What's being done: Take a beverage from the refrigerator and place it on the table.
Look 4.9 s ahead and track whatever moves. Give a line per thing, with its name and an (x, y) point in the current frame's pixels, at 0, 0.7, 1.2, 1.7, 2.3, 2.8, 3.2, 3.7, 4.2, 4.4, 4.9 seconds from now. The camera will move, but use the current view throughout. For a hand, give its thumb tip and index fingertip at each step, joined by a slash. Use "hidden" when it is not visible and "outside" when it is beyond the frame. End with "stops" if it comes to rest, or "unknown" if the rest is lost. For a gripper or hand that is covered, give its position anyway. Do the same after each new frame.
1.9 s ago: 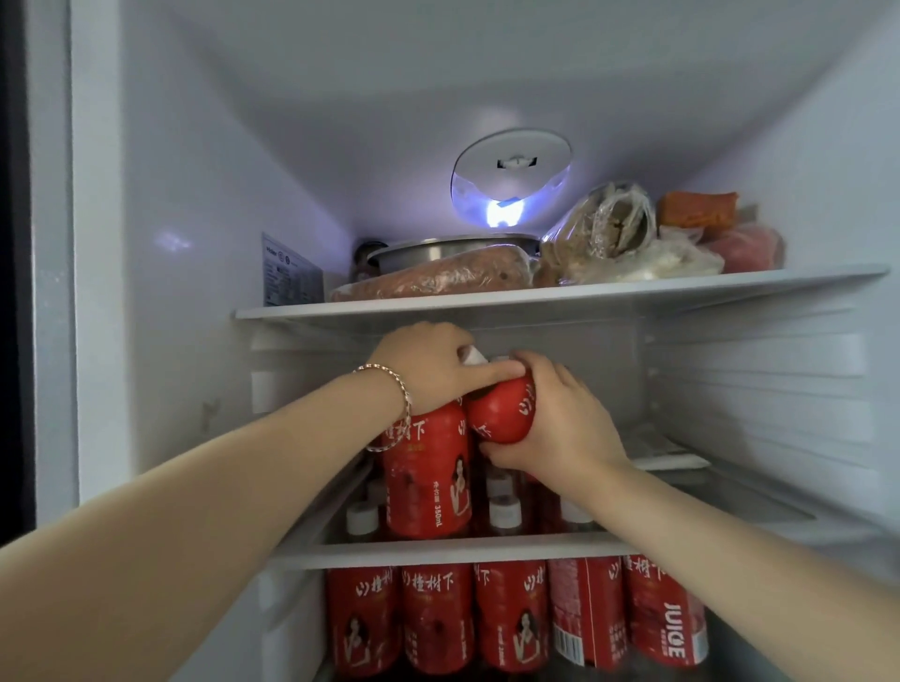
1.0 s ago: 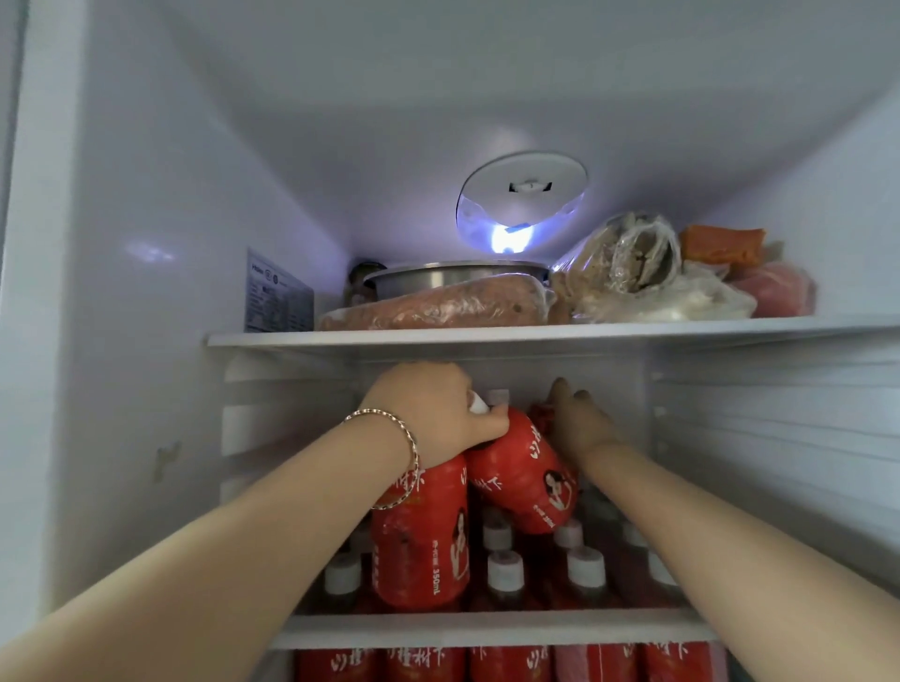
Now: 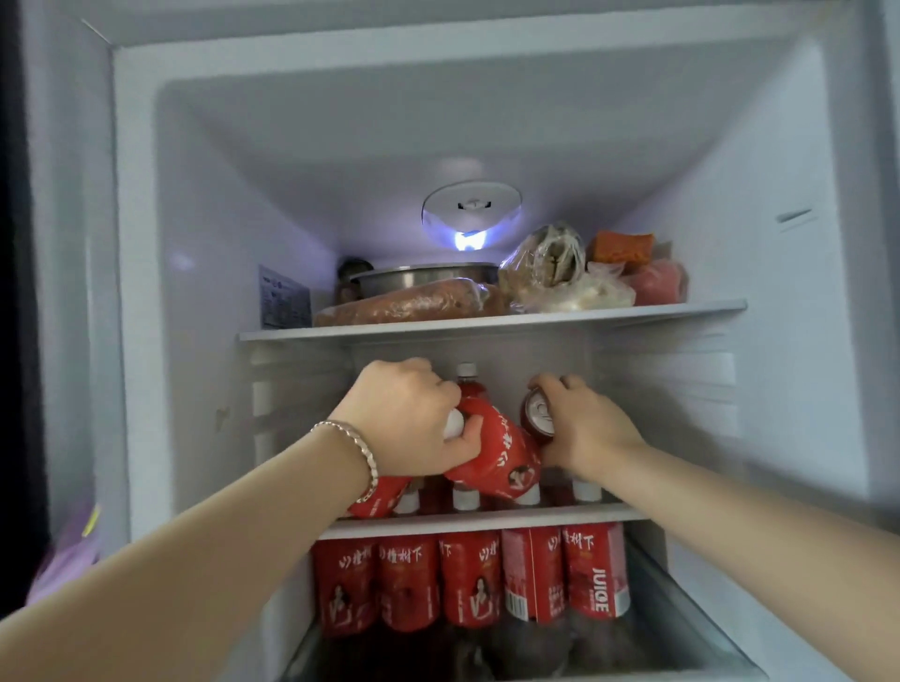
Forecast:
red juice bottle with white cap: (377, 492) outside hidden hidden hidden hidden hidden hidden hidden hidden hidden
red juice bottle with white cap: (492, 450) outside hidden hidden hidden hidden hidden hidden hidden hidden hidden
red drink can with silver top: (540, 418) outside hidden hidden hidden hidden hidden hidden hidden hidden hidden
left hand: (472, 417)/(423, 428) outside unknown
right hand: (533, 451)/(526, 380) outside/(382, 653) unknown

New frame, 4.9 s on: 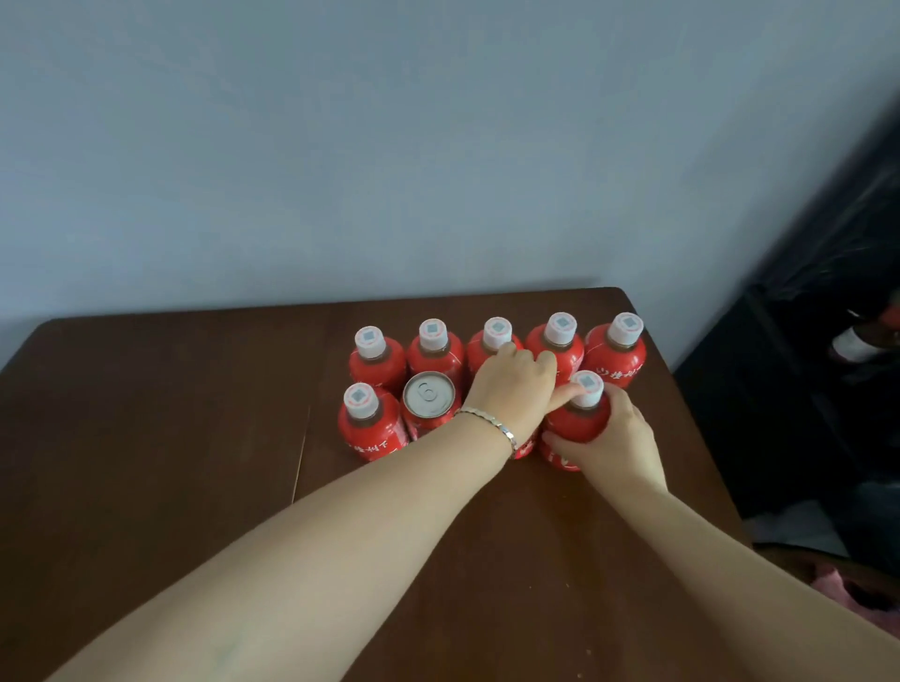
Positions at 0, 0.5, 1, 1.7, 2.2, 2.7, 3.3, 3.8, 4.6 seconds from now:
red juice bottle with white cap: (520, 439) (493, 420) (493, 420) (493, 420) (493, 420) hidden hidden hidden hidden
red juice bottle with white cap: (577, 419) (569, 410) (560, 408) (545, 421) (545, 421) hidden hidden hidden hidden
left hand: (572, 402)/(527, 390) (453, 420)/(367, 353) (450, 423)/(384, 369) (419, 429)/(340, 355) (509, 564)/(480, 549) unknown
right hand: (544, 434)/(589, 380) (492, 446)/(601, 380) (493, 446)/(592, 380) (527, 482)/(581, 429) (614, 647)/(647, 600) unknown

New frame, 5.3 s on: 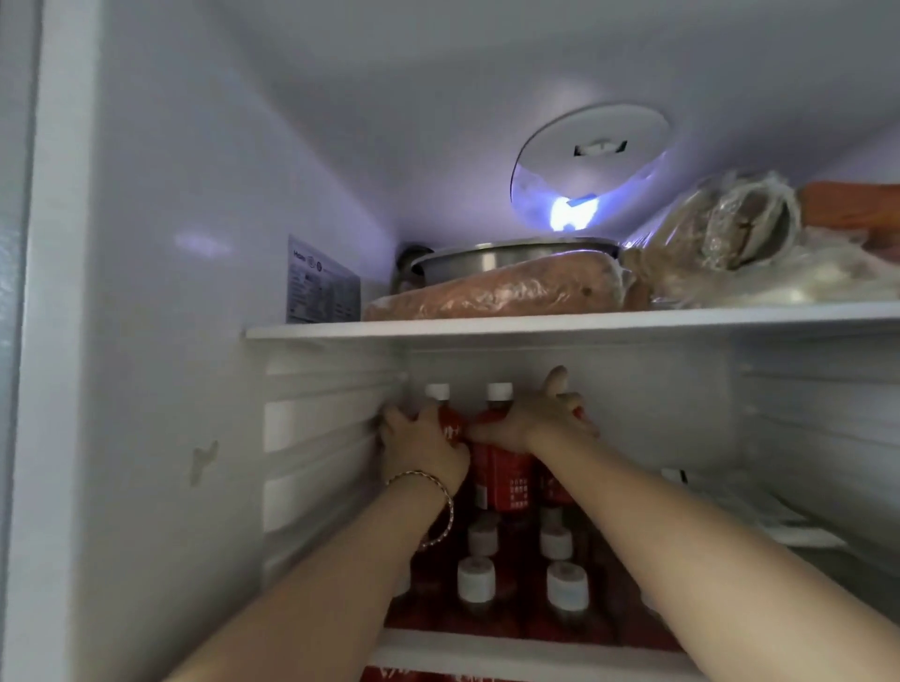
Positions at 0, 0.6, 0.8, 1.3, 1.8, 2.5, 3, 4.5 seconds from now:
red juice bottle with white cap: (443, 429) (482, 464) (493, 475) (492, 446) (495, 453) (502, 459) (443, 630) hidden
red juice bottle with white cap: (501, 453) (550, 470) (566, 478) (560, 478) (551, 488) (587, 523) hidden hidden
red juice bottle with white cap: (565, 453) (596, 468) (597, 469) (593, 467) (584, 471) (616, 469) (706, 508) hidden
left hand: (459, 439)/(439, 402) (515, 455)/(514, 419) (537, 424)/(536, 432) (592, 483)/(541, 416) (588, 509)/(539, 428) (645, 536)/(584, 458) outside/(667, 530) unknown
right hand: (446, 430)/(535, 376) (520, 446)/(520, 418) (524, 446)/(523, 419) (550, 387)/(529, 403) (549, 411)/(570, 407) (569, 406)/(571, 439) (623, 433)/(660, 472) unknown

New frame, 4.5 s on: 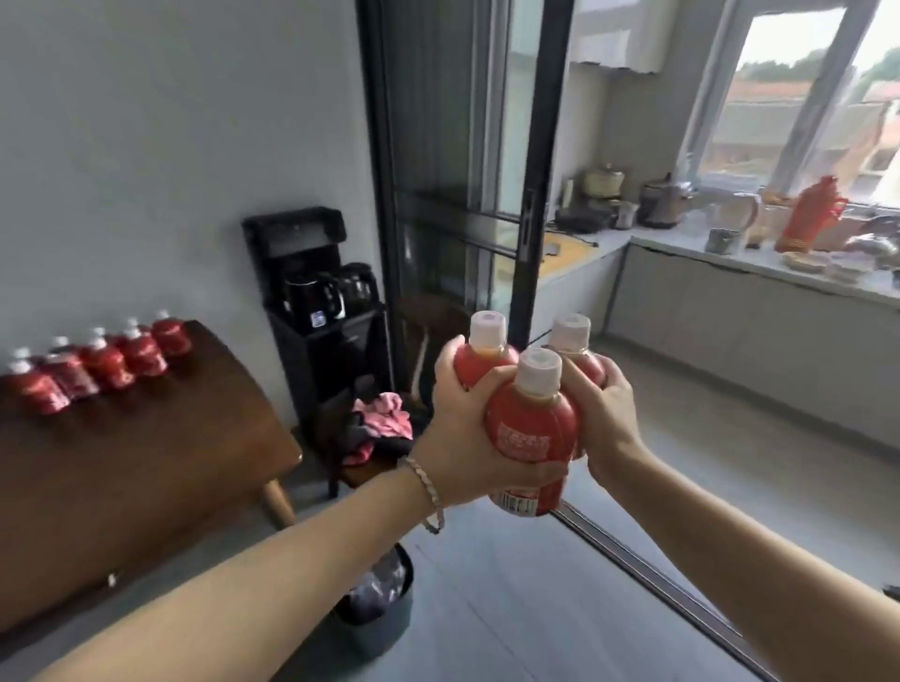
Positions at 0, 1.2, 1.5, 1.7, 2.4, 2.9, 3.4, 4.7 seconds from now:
red juice bottle with white cap: (482, 368) outside (18, 357) (35, 366) (41, 373) (41, 374) (40, 369) outside
red juice bottle with white cap: (530, 433) (13, 348) (35, 362) (51, 369) (60, 376) (61, 378) (57, 375) (20, 382)
red juice bottle with white cap: (577, 374) (51, 339) (58, 347) (62, 347) (131, 341) (135, 343) (70, 322) (70, 322)
left hand: (566, 479)/(528, 349) (81, 395)/(50, 352) (91, 401)/(70, 378) (100, 411)/(82, 383) (100, 417)/(85, 390) (99, 415)/(83, 392) (67, 385)/(50, 379) outside
right hand: (543, 355)/(560, 353) (53, 357)/(68, 346) (69, 374)/(83, 362) (73, 375)/(91, 366) (129, 337)/(158, 334) (135, 359)/(170, 346) (67, 416)/(80, 395) (24, 414)/(60, 392)

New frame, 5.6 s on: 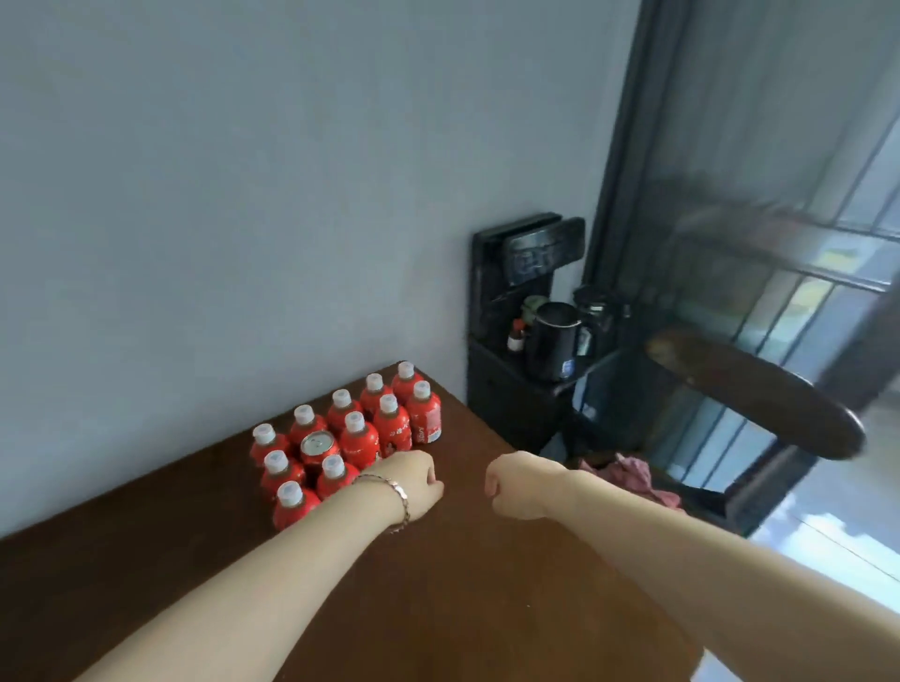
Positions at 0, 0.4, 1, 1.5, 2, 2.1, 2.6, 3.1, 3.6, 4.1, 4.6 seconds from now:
left hand: (445, 477)/(434, 488) outside unknown
right hand: (499, 497)/(495, 495) outside unknown

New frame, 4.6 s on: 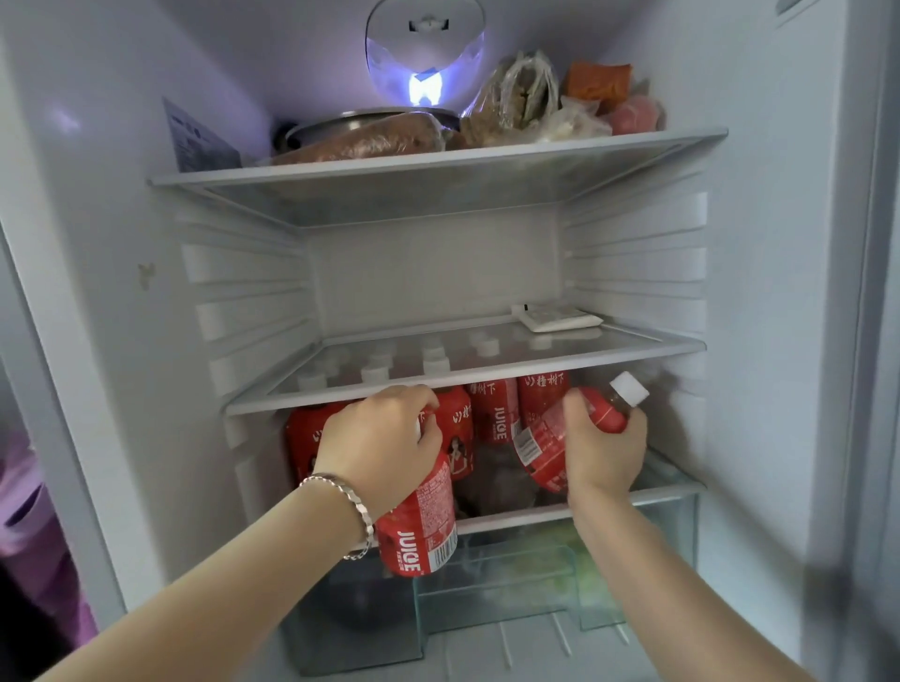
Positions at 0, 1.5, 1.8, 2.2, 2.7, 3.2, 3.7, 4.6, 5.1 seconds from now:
red juice bottle with white cap: (416, 509) outside outside outside outside hidden hidden hidden hidden
red juice bottle with white cap: (574, 433) (376, 583) (383, 579) (399, 588) (352, 610) hidden hidden hidden hidden
red juice bottle with white cap: (453, 429) (476, 436) (506, 427) (496, 453) (448, 533) outside hidden hidden hidden
left hand: (434, 397)/(444, 382) (373, 502)/(336, 520) (381, 499)/(343, 515) (411, 509)/(365, 526) (372, 536)/(310, 537) unknown
right hand: (573, 392)/(596, 396) (438, 403)/(487, 380) (497, 368)/(534, 400) (508, 385)/(516, 406) (370, 466)/(409, 462) outside unknown

